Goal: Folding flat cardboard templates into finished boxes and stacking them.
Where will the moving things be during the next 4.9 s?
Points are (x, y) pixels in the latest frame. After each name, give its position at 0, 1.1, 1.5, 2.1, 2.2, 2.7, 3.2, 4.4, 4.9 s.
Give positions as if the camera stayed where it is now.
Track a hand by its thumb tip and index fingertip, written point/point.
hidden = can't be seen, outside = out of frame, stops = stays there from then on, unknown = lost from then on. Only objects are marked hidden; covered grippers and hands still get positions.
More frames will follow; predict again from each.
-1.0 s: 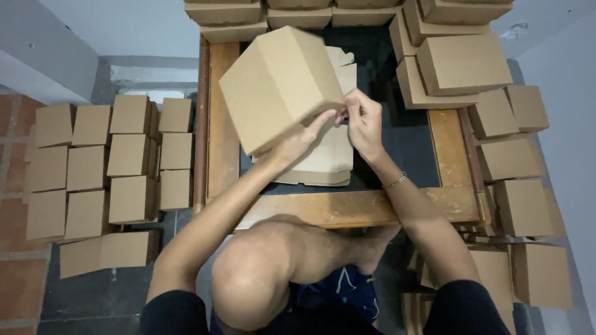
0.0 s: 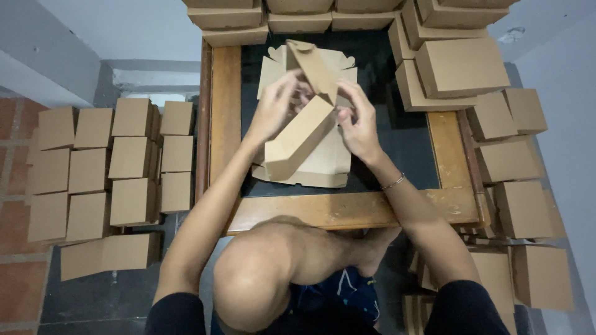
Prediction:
partly folded brown cardboard box: (300, 112) (281, 105) (282, 120) (278, 123) (278, 124) (280, 122) (283, 123) (278, 124) (268, 92)
left hand: (298, 79)/(311, 78) (317, 104)/(324, 88) (319, 113)/(316, 101) (323, 120)/(332, 100) (323, 119)/(333, 102) (324, 117)/(327, 105) (321, 117)/(322, 108) (327, 125)/(327, 117) (274, 88)/(268, 70)
right hand: (345, 112)/(334, 82) (360, 86)/(326, 108) (337, 91)/(334, 105) (333, 100)/(331, 106) (342, 91)/(333, 105) (330, 105)/(331, 103) (331, 100)/(336, 100) (322, 114)/(326, 106) (300, 134)/(306, 111)

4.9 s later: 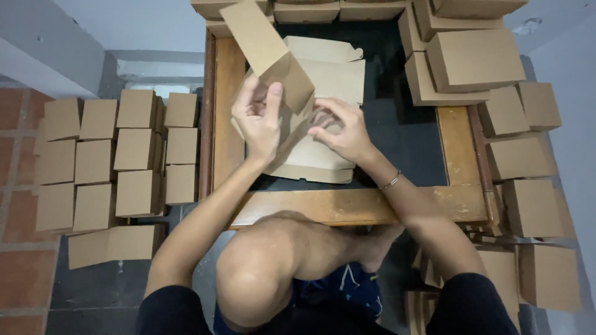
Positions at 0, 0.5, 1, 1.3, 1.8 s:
partly folded brown cardboard box: (272, 84) (284, 84) (291, 84) (290, 87) (292, 76)
left hand: (278, 80)/(272, 61) (309, 100)/(310, 112) (315, 107)/(315, 118) (294, 103)/(305, 110) (326, 108)/(322, 87)
right hand: (305, 128)/(311, 104) (325, 109)/(337, 93) (312, 126)/(325, 109) (313, 125)/(325, 109) (330, 106)/(333, 93)

